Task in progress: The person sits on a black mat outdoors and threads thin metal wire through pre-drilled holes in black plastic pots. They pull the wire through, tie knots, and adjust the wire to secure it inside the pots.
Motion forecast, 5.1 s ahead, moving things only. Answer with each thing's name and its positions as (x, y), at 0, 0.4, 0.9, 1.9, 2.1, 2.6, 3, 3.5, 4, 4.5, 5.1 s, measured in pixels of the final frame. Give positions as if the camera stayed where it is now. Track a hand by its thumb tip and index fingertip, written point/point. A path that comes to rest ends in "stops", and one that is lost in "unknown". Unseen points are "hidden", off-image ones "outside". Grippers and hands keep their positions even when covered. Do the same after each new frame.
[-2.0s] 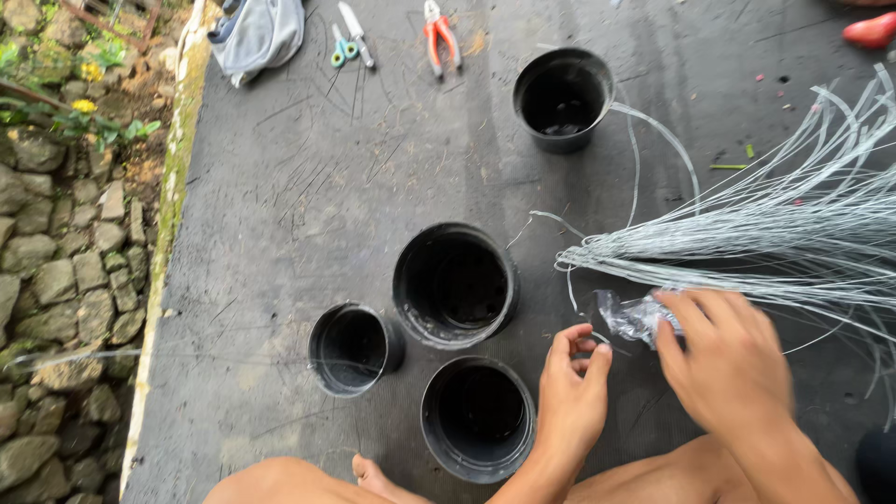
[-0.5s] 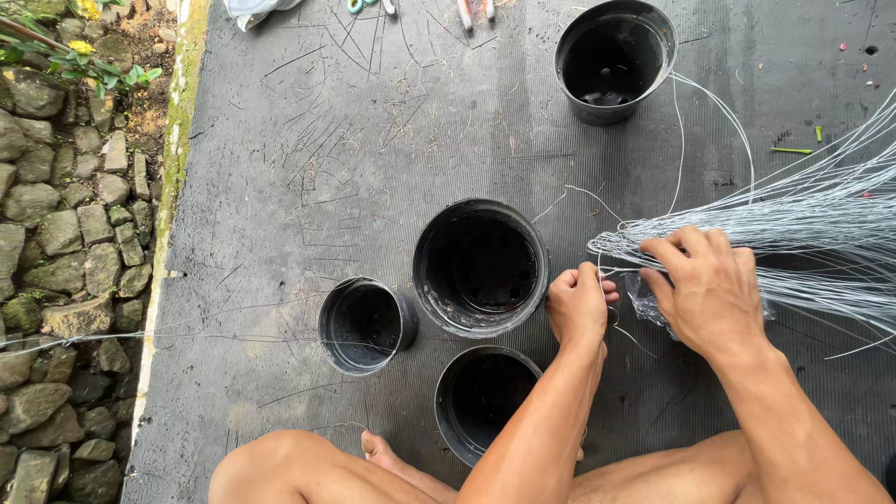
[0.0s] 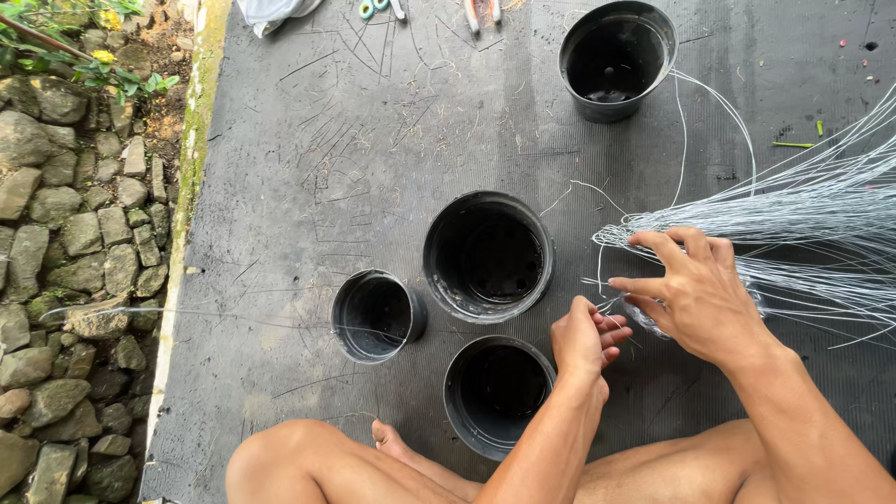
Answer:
three-strand wire hanger: (610, 302) (617, 330) (619, 386) outside outside outside outside (430, 503) (398, 495) (341, 490) outside
left hand: (589, 310)/(602, 319) (597, 329)/(614, 338) (602, 484)/(599, 443) outside outside (444, 493)/(457, 455) (320, 448)/outside outside outside outside/(306, 493) outside/(275, 478)
right hand: (633, 303)/(617, 285) (639, 345)/(631, 328) (721, 396)/(712, 376) (718, 457)/(747, 420) (711, 456)/(743, 417) (668, 463)/(707, 416) (596, 454)/(638, 402) (479, 498)/(473, 473) (451, 489)/(451, 466) (369, 491)/(385, 475) (264, 489)/(286, 488)

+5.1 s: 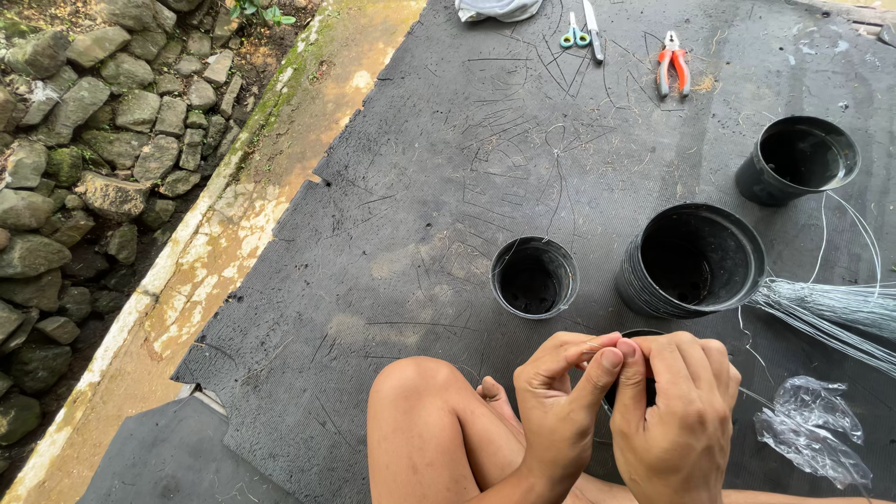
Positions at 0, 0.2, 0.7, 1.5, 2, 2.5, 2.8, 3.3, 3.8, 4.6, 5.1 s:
three-strand wire hanger: (749, 395) (772, 390) (775, 383) (776, 369) (623, 347) (667, 447) (698, 475) (704, 461) (710, 460) (691, 472) (688, 469)
left hand: (618, 357)/(618, 337) (612, 359)/(614, 340) (610, 363)/(611, 344) (619, 364)/(611, 320) (604, 354)/(610, 329) (629, 360)/(627, 348) (644, 349)/(633, 345) (643, 349)/(637, 331) (711, 433)/(703, 422) (693, 414)/(688, 415) (666, 404)/(667, 413)
right hand: (622, 340)/(623, 349) (624, 339)/(631, 345) (620, 342)/(626, 350) (618, 336)/(631, 343) (635, 358)/(624, 364) (647, 368)/(626, 369) (669, 358)/(651, 361) (712, 359)/(695, 357) (713, 360)/(706, 363) (687, 398)/(685, 388) (722, 393)/(716, 396)

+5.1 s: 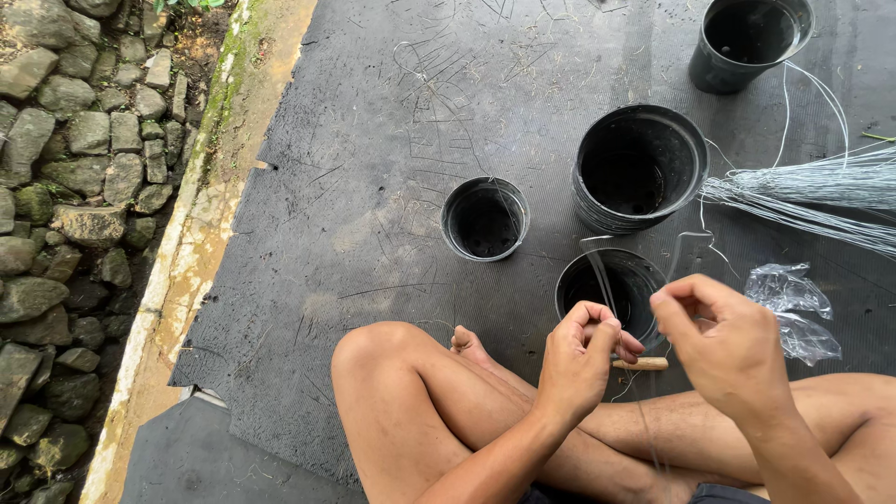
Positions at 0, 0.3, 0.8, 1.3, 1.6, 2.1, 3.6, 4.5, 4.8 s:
three-strand wire hanger: (638, 378) (638, 370) (647, 379) (634, 362) (659, 366) (646, 357) (638, 359) (718, 375) (672, 358)
left hand: (614, 320)/(617, 328) (611, 309)/(613, 306) (611, 311)/(618, 305) (578, 281)/(582, 281) (557, 271)/(560, 264) (628, 311)/(624, 281) (612, 309)/(626, 298) (512, 279)/(538, 275) (504, 290)/(516, 281)
right hand: (662, 298)/(660, 302) (684, 291)/(677, 291) (623, 321)/(614, 304) (642, 316)/(633, 312) (688, 295)/(677, 293) (638, 311)/(633, 307) (718, 285)/(686, 282) (880, 309)/(864, 352) (874, 299)/(859, 329)

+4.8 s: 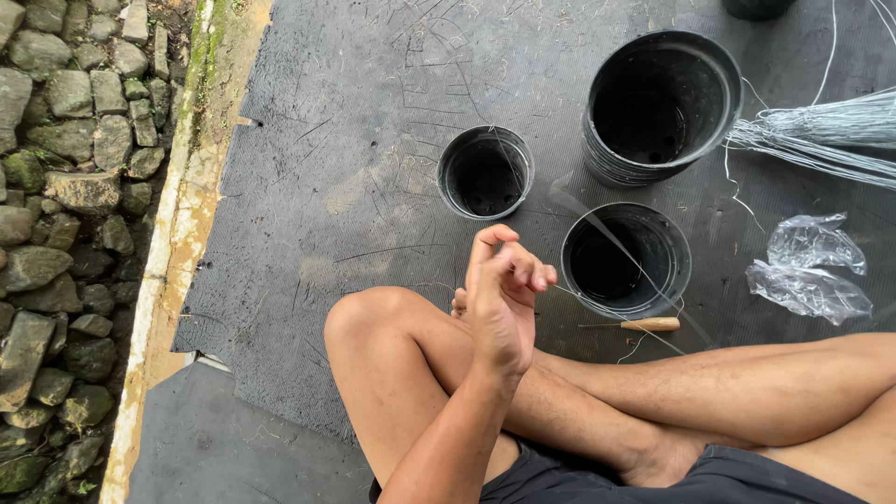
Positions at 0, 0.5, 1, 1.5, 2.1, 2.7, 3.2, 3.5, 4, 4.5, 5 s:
black plastic pot: (624, 260) (624, 260) (616, 260) (620, 293) (620, 297) (613, 299) (611, 301) (614, 305) (616, 314) (629, 331) (628, 338)
three-strand wire hanger: (686, 319) (729, 272) (782, 215) (809, 217) (779, 198) (772, 193) (774, 198) (779, 202) (781, 216) (793, 231) (804, 252)
left hand: (504, 252)/(517, 241) (554, 262)/(568, 259) (572, 251)/(559, 222) (580, 286)/(554, 250) (600, 244)/(605, 236) (602, 242)/(608, 236) (605, 244)/(610, 239) (610, 250)/(613, 242) (631, 266)/(626, 256) (639, 275)/(631, 271) (643, 287)/(641, 286)
right hand: outside (799, 227)/(786, 237) (690, 248)/(715, 256) (673, 236)/(677, 229) (631, 228)/(624, 219) (646, 238)/(636, 226) (633, 247)/(631, 238) (640, 257)/(633, 244) (648, 261)/(651, 251) (648, 283)/(655, 275) (649, 290)/(651, 279)

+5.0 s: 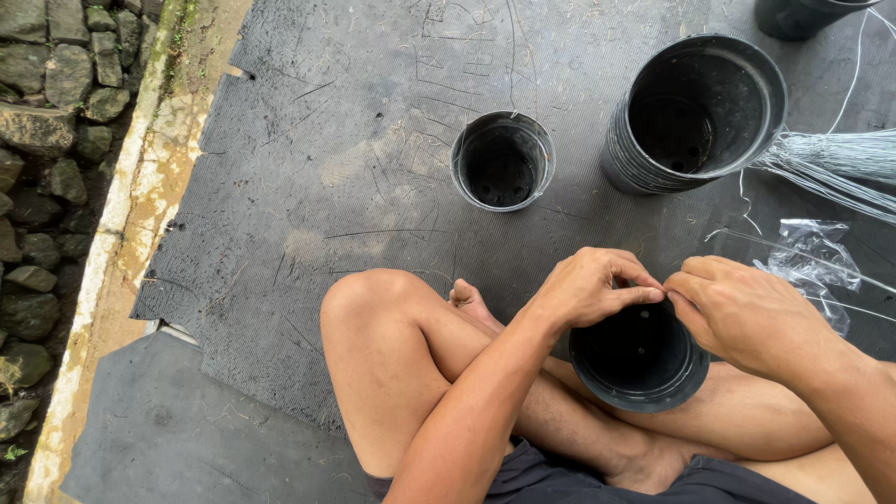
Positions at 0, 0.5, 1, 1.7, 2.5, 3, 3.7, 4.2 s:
black plastic pot: (638, 347) (636, 347) (640, 342) (645, 341) (644, 340) (642, 342) (647, 334) (650, 325)
three-strand wire hanger: (833, 280) (819, 283) (801, 267) (805, 288) (676, 284) (679, 288) (815, 280) (839, 289)
left hand: (661, 298)/(656, 296) (658, 295)/(651, 294) (662, 287)/(649, 283) (661, 293)/(663, 284) (663, 296)/(674, 285) (674, 305)/(680, 288) (652, 279)/(660, 268) (651, 270)/(660, 261)
right hand: (667, 302)/(668, 290) (667, 309)/(678, 305) (668, 304)/(676, 298) (672, 288)/(679, 285) (674, 282)/(685, 282) (675, 278)/(683, 272) (688, 282)/(691, 278) (695, 278)/(693, 270)

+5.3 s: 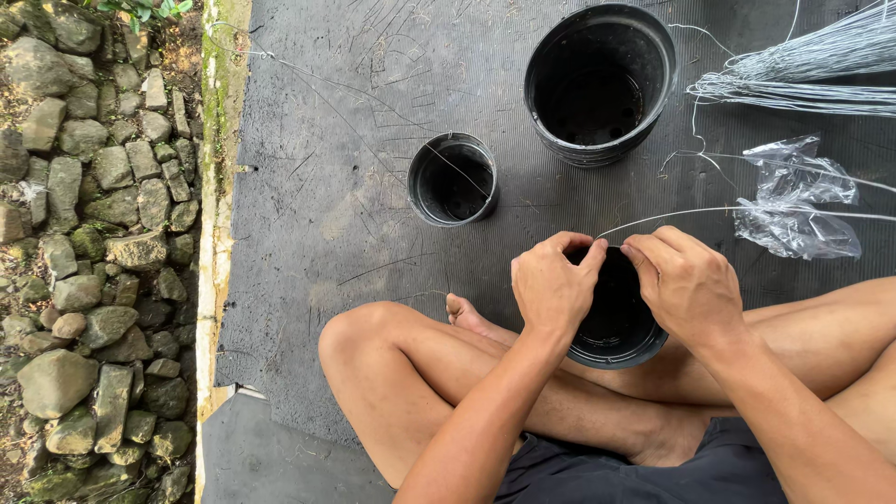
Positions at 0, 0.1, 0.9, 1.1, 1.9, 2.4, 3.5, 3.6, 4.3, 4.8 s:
black plastic pot: (610, 307) (612, 307) (608, 309) (607, 310) (605, 323) (608, 251) (584, 248) (580, 248) (581, 246) (581, 237)
three-strand wire hanger: (777, 210) (779, 210) (770, 217) (776, 225) (830, 259) (855, 208) (811, 234) (798, 231) (828, 250) (811, 345)
clear plastic bag: (797, 199) (797, 199) (797, 199) (797, 199) (797, 199) (797, 199) (781, 228) (786, 226) (771, 186) (771, 186)
left hand: (603, 236)/(589, 241) (603, 240)/(590, 244) (588, 247)/(591, 244) (588, 249)/(591, 246) (600, 263)/(600, 256) (558, 260)/(538, 234) (531, 241)/(528, 221) (527, 242)/(524, 222) (529, 235)/(527, 219) (525, 239)/(525, 205)
right hand: (628, 248)/(629, 245) (629, 248)/(631, 245) (624, 252)/(625, 251) (626, 253)/(627, 251) (632, 273)/(631, 266) (671, 232)/(676, 219) (773, 193)/(787, 174) (777, 189)/(783, 181) (845, 95)/(823, 79) (853, 118)/(803, 124)

